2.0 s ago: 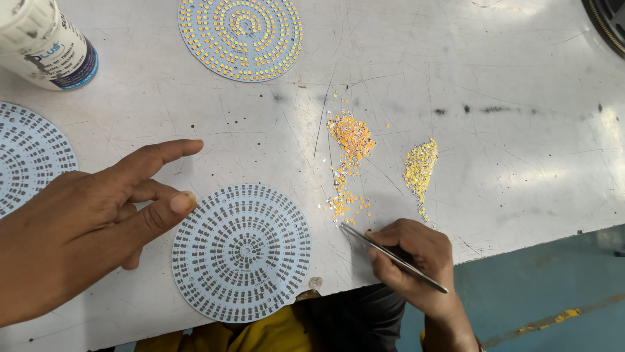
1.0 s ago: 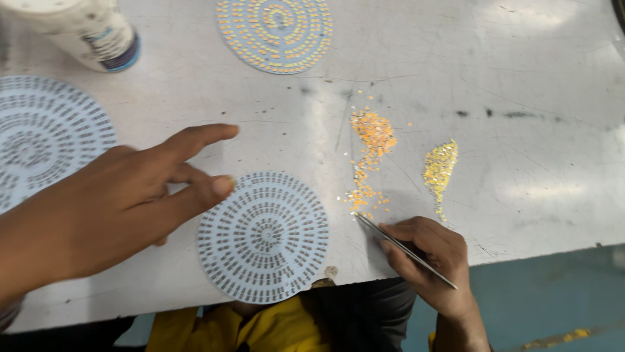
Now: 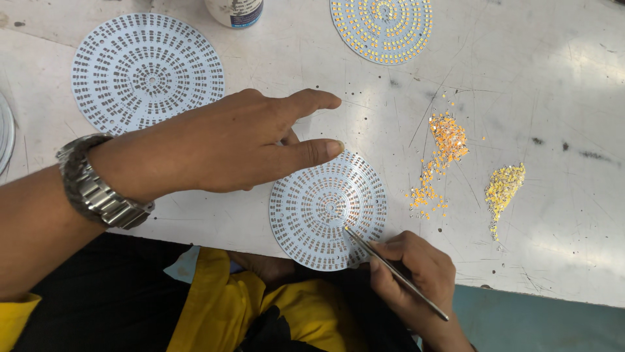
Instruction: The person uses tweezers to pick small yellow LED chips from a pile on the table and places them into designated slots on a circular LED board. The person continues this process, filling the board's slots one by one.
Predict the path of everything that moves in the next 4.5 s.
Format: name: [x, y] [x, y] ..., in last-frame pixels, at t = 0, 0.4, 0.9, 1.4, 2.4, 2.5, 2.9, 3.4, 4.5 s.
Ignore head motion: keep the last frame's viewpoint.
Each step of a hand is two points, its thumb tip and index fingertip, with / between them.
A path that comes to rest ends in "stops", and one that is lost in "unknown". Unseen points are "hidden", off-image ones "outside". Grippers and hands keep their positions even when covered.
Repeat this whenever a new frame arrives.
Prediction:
metal tweezers: [397, 274] [405, 260] [408, 268] [381, 267] [436, 236] [436, 237] [439, 235] [473, 251] [392, 263]
small yellow LED chip: [346, 228] [353, 215] [355, 217] [333, 212] [380, 193] [381, 193] [382, 195] hidden hidden
left hand: [336, 155]/[323, 103] [335, 156]/[326, 100] [339, 158]/[320, 102] [341, 147]/[329, 92] [341, 143]/[323, 87] [343, 143]/[327, 87] [348, 145]/[334, 87] [351, 139]/[332, 84] [371, 150]/[359, 93]
right hand: [371, 258]/[377, 247] [382, 243]/[384, 235] [386, 248]/[391, 242] [360, 245]/[367, 238] [415, 219]/[413, 215] [415, 221]/[413, 217] [417, 219]/[414, 215] [454, 240]/[443, 239] [369, 245]/[373, 239]

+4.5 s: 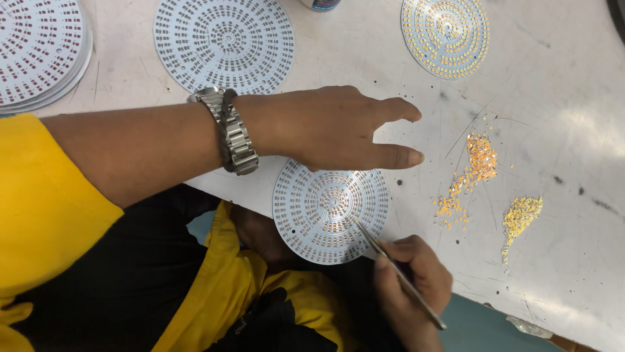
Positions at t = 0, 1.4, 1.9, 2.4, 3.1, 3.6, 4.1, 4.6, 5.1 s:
metal tweezers: [399, 274] [374, 274] [375, 272] [370, 270] [370, 272] [371, 269] [371, 269] [443, 312] [450, 295]
left hand: [413, 162]/[407, 112] [409, 162]/[399, 114] [406, 162]/[397, 114] [405, 159]/[400, 111] [407, 159]/[402, 112] [408, 160]/[402, 111] [405, 162]/[402, 111] [403, 163]/[400, 110] [360, 148]/[348, 88]
right hand: [381, 253]/[385, 249] [359, 251]/[368, 249] [359, 249]/[368, 247] [353, 251]/[363, 246] [352, 251]/[363, 252] [355, 248]/[363, 244] [353, 247]/[363, 242] [430, 304]/[422, 290] [473, 313]/[449, 311]

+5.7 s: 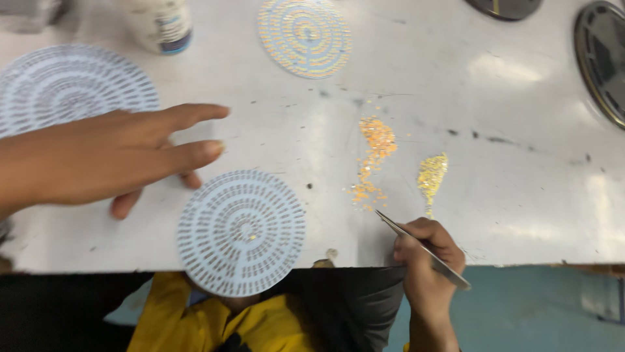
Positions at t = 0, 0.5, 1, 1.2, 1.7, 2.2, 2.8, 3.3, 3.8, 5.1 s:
metal tweezers: [423, 249] [411, 243] [409, 239] [411, 240] [344, 258] [325, 252] [392, 279] [352, 264] [400, 233] [406, 255]
round LED board, mostly unfilled: [242, 233] [242, 233] [242, 233] [242, 233] [242, 233] [242, 233] [242, 233] [260, 229] [276, 206] [287, 212]
small orange-yellow LED chip: hidden hidden [367, 207] [368, 206] [288, 231] [269, 224] [285, 216] [300, 210] stops
left hand: [220, 157]/[209, 113] [234, 156]/[213, 120] [231, 151]/[212, 115] [229, 153]/[215, 113] [254, 147]/[239, 99] [251, 145]/[237, 98] [239, 148]/[224, 105] [220, 135]/[213, 98] [251, 141]/[238, 96] [272, 151]/[269, 131]
right hand: [405, 238]/[401, 231] [393, 232]/[396, 225] [390, 229]/[395, 221] [392, 230]/[396, 220] [320, 251]/[324, 241] [302, 245]/[304, 233] [389, 275]/[376, 263] [370, 268]/[351, 269] [416, 239]/[406, 237] [389, 239]/[393, 234]

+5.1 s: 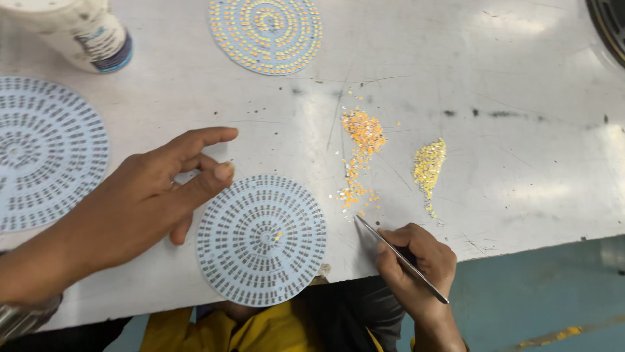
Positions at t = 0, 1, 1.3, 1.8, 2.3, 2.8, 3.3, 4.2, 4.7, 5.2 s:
metal tweezers: [402, 259] [421, 207] [460, 209] [466, 229] [435, 254] [427, 255] [426, 253] [430, 263] [355, 279] [349, 280]
small yellow LED chip: hidden hidden hidden hidden hidden [380, 214] [381, 212] [378, 219] [291, 246] [285, 247]
left hand: [230, 171]/[231, 141] [245, 168]/[236, 142] [231, 176]/[226, 144] [224, 175]/[217, 144] [225, 172]/[218, 137] [224, 172]/[217, 137] [224, 170]/[212, 135] [245, 165]/[239, 124] [261, 161]/[249, 117] [261, 162]/[249, 119]
right hand: [383, 243]/[387, 236] [405, 187]/[409, 183] [443, 189]/[442, 187] [456, 210]/[456, 206] [417, 238]/[421, 231] [404, 242]/[412, 236] [404, 241]/[410, 233] [407, 245]/[412, 237] [329, 267]/[333, 255] [324, 267]/[328, 256]

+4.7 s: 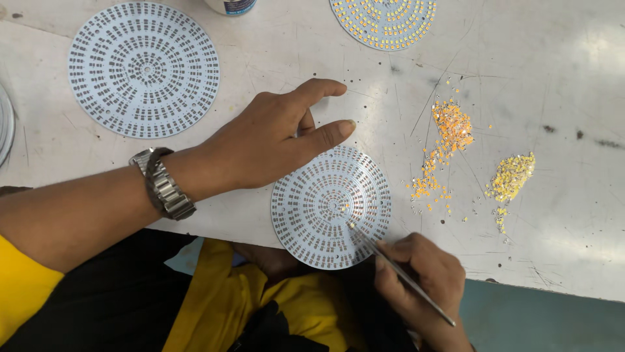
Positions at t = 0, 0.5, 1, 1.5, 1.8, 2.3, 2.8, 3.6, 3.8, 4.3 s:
metal tweezers: [403, 276] [398, 275] [465, 268] [473, 265] [473, 266] [480, 267] [457, 280] [400, 278] [401, 280] [465, 266]
small orange-yellow LED chip: hidden hidden hidden [435, 212] [435, 212] [444, 211] [418, 222] [357, 227] stops
left hand: [351, 134]/[340, 90] [349, 135]/[339, 92] [329, 139]/[330, 101] [324, 138]/[311, 104] [324, 137]/[311, 103] [336, 139]/[335, 99] [337, 139]/[334, 98] [354, 131]/[343, 89] [346, 135]/[337, 93] [330, 139]/[323, 100]
right hand: [379, 257]/[385, 246] [374, 255]/[381, 246] [446, 249]/[450, 242] [456, 246]/[463, 239] [454, 246]/[463, 239] [461, 242]/[468, 237] [433, 254]/[445, 251] [377, 258]/[387, 250] [377, 261]/[388, 255] [449, 245]/[455, 238]

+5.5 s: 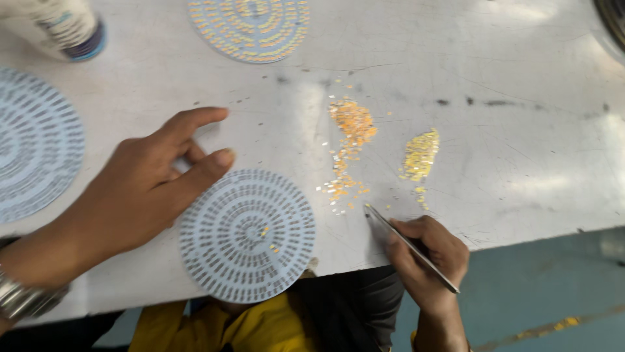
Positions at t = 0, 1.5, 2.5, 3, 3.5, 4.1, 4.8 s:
metal tweezers: [413, 249] [409, 253] [381, 293] [338, 307] [405, 247] [425, 256] [429, 261]
small yellow LED chip: [367, 205] [281, 263] [281, 263] [281, 263] [281, 263] [281, 263] hidden
small orange-yellow LED chip: hidden hidden [327, 250] [289, 261] [281, 267] [281, 267] hidden
left hand: [232, 162]/[227, 119] [232, 164]/[227, 119] [238, 160]/[229, 114] [238, 160]/[227, 112] [229, 161]/[219, 124] [219, 160]/[204, 128] [228, 160]/[221, 119]
right hand: [393, 234]/[397, 225] [388, 235]/[392, 228] [354, 269]/[362, 268] [317, 289]/[325, 281] [385, 229]/[389, 225] [407, 238]/[412, 234] [411, 240]/[413, 233]

